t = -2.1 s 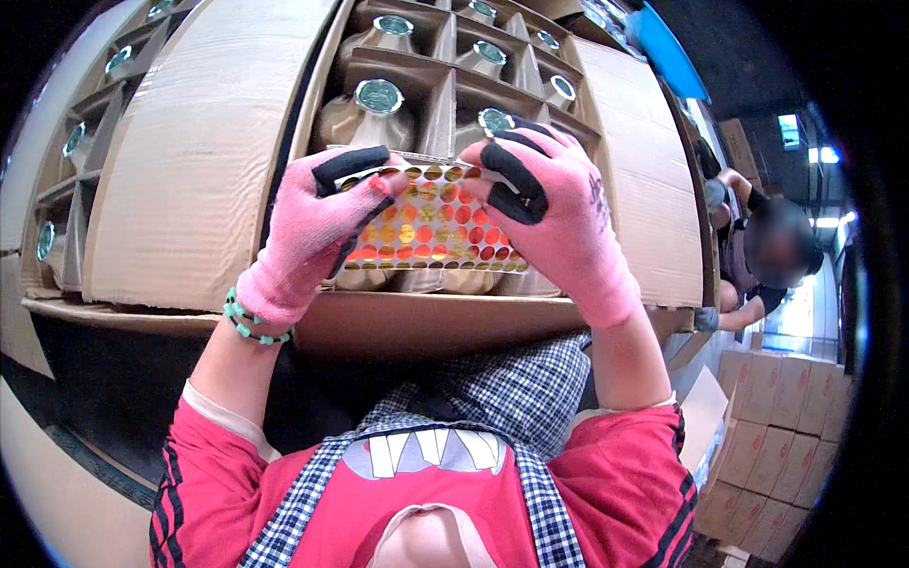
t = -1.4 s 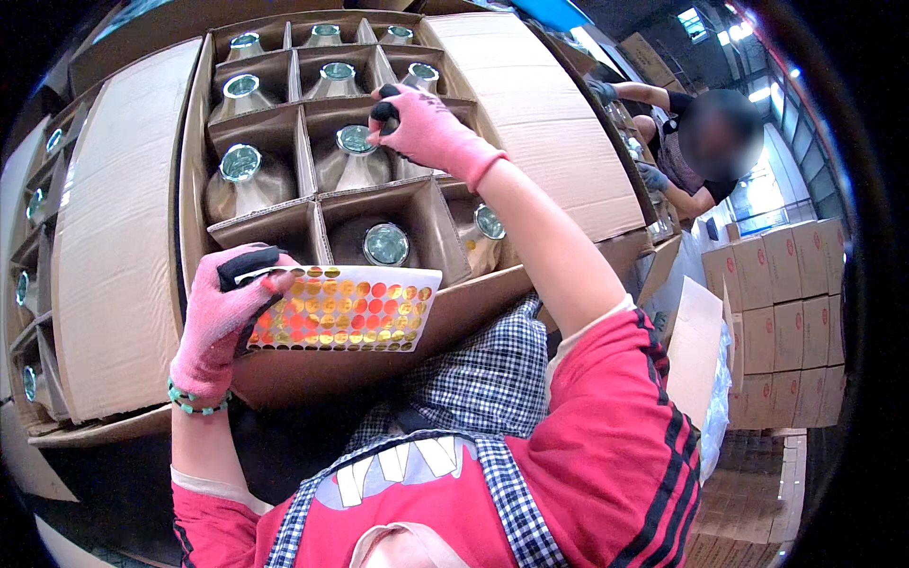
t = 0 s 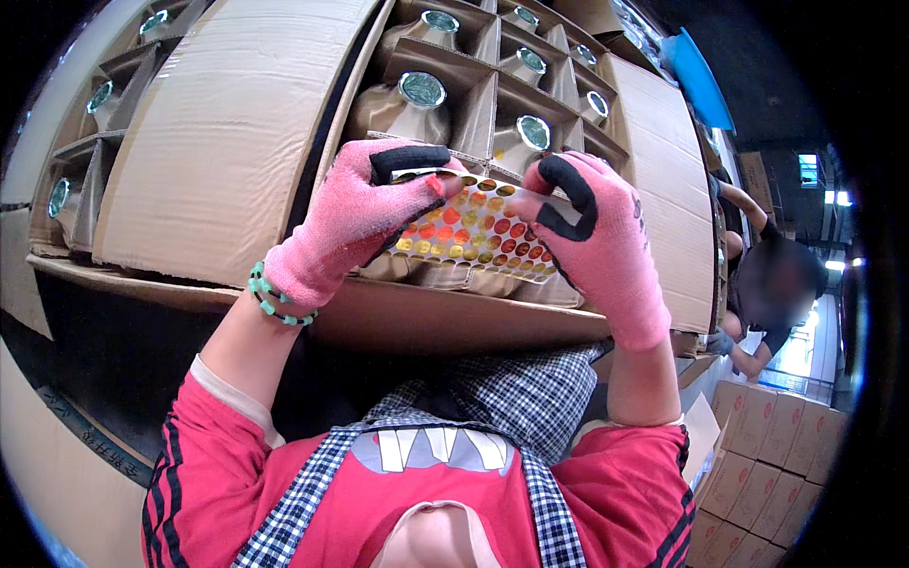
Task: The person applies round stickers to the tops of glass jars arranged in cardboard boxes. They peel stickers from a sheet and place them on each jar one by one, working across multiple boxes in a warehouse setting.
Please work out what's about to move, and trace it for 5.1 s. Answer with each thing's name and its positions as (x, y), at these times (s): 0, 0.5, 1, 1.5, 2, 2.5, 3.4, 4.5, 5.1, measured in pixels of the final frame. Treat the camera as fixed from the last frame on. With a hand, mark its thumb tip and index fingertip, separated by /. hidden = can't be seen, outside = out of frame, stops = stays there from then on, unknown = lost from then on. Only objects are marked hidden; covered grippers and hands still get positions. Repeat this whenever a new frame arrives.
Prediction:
sheet of round gold stickers: (472, 230) (465, 222) (460, 321) (495, 279) (477, 233) (468, 224) (492, 229) (453, 213) (397, 236)
left hand: (447, 187)/(458, 177) (456, 175)/(458, 166) (475, 274)/(470, 260) (480, 223)/(481, 216) (462, 183)/(462, 176) (455, 170)/(458, 163) (457, 186)/(454, 181) (413, 172)/(421, 167) (366, 196)/(387, 196)
right hand: (528, 207)/(542, 195) (530, 186)/(526, 167) (413, 110)/(419, 95) (438, 61)/(455, 45) (511, 200)/(526, 179) (507, 184)/(516, 165) (582, 103)/(589, 98) (506, 174)/(526, 149) (438, 222)/(429, 180)

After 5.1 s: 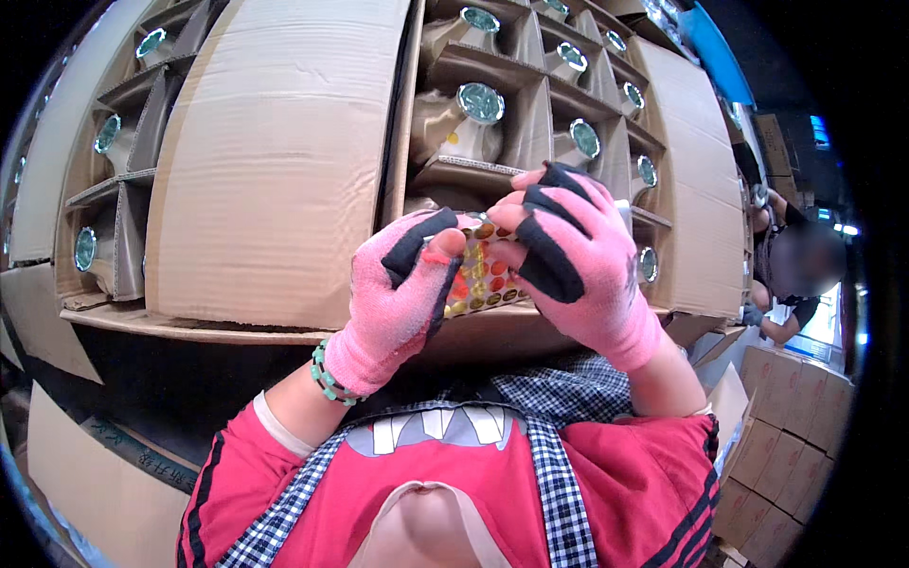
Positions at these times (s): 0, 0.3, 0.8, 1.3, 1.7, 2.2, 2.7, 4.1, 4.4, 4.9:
sheet of round gold stickers: (483, 270) (502, 276) (528, 265) (532, 272) (527, 258) (481, 262) (476, 257) (479, 244) stops
left hand: (455, 236)/(467, 228) (480, 251)/(484, 241) (467, 244)/(475, 235) (482, 255)/(476, 247) (464, 242)/(471, 235) (445, 228)/(454, 215) (444, 220)/(451, 206) (425, 215)/(436, 197) (424, 216)/(440, 200) (420, 218)/(433, 198)
right hand: (515, 252)/(511, 221) (524, 256)/(534, 229) (615, 146)/(617, 135) (555, 59)/(548, 44) (553, 134)/(564, 103) (510, 224)/(502, 202) (503, 220)/(500, 204) (477, 199)/(485, 174) (471, 210)/(453, 177) (482, 232)/(462, 197)

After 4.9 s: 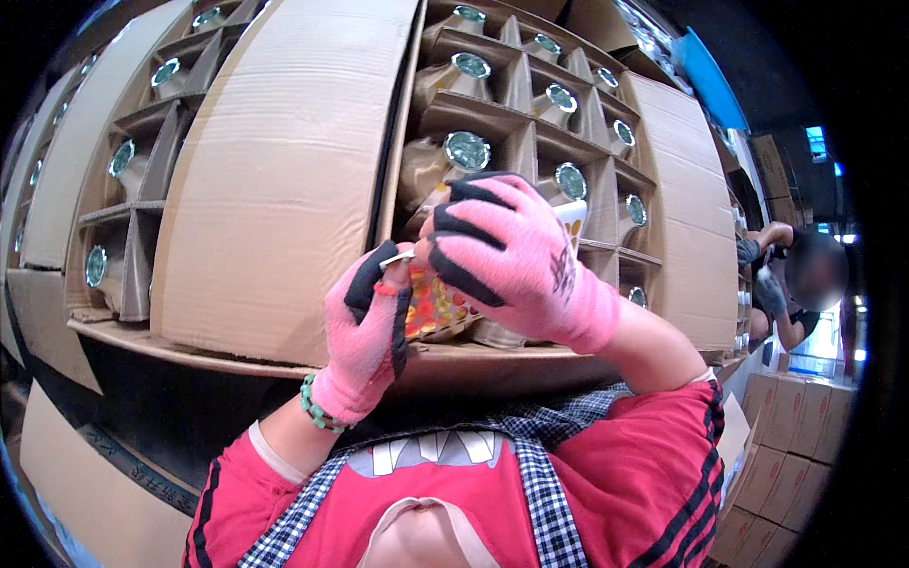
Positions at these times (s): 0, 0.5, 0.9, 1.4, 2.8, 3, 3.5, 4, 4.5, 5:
sheet of round gold stickers: (447, 295) (482, 271) (493, 278) (489, 280) (442, 308) (436, 305) (459, 279) (471, 273) (460, 274) (470, 294)
left hand: (397, 268)/(412, 248) (384, 269)/(396, 257) (418, 285)/(417, 274) (417, 298)/(408, 295) (394, 282)/(401, 263) (401, 282)/(407, 263) (388, 275)/(395, 262) (390, 280)/(396, 263) (404, 279)/(411, 263) (394, 274)/(400, 257)
right hand: (455, 281)/(433, 250) (526, 136)/(528, 127) (639, 85)/(640, 89) (598, 75)/(597, 64) (441, 272)/(442, 247) (424, 267)/(410, 238) (508, 109)/(506, 97) (532, 45)/(536, 41) (548, 36)/(544, 28) (528, 264)/(533, 233)

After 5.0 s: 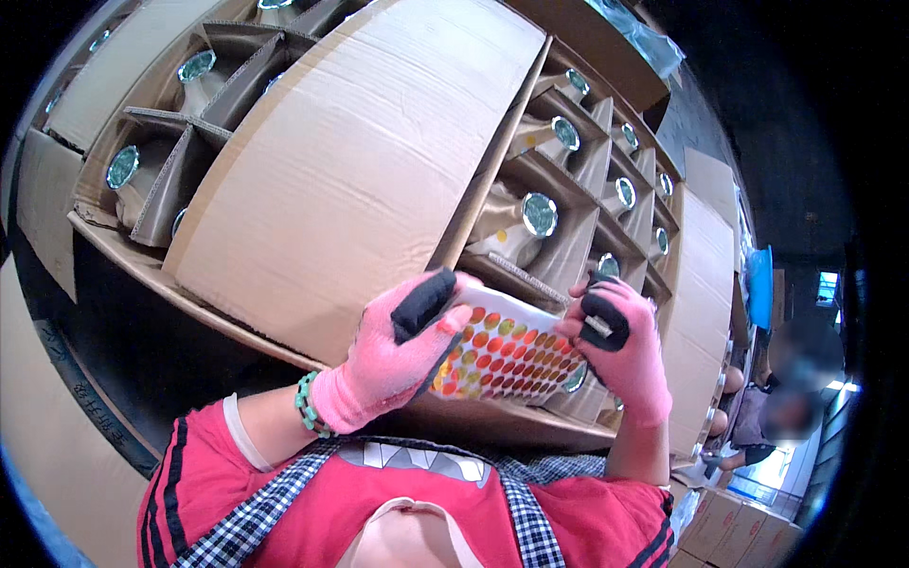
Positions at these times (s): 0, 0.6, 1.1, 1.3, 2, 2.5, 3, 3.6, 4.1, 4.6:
sheet of round gold stickers: (508, 351) (496, 342) (497, 352) (513, 344) (527, 342) (520, 349) (514, 342) (531, 340) (525, 346) (520, 348)
left hand: (452, 310)/(459, 294) (436, 292)/(439, 285) (418, 344)/(429, 236) (438, 394)/(458, 259) (459, 350)/(464, 316) (435, 320)/(445, 303) (436, 316)/(447, 308) (435, 313)/(447, 308) (444, 327)/(446, 314) (457, 338)/(460, 326)
right hand: (563, 339)/(577, 314) (572, 338)/(590, 308) (610, 332)/(630, 285) (632, 336)/(652, 281) (606, 349)/(636, 292) (605, 349)/(625, 300) (612, 336)/(619, 313) (614, 320)/(635, 291) (619, 309)/(630, 295) (632, 126)/(632, 116)

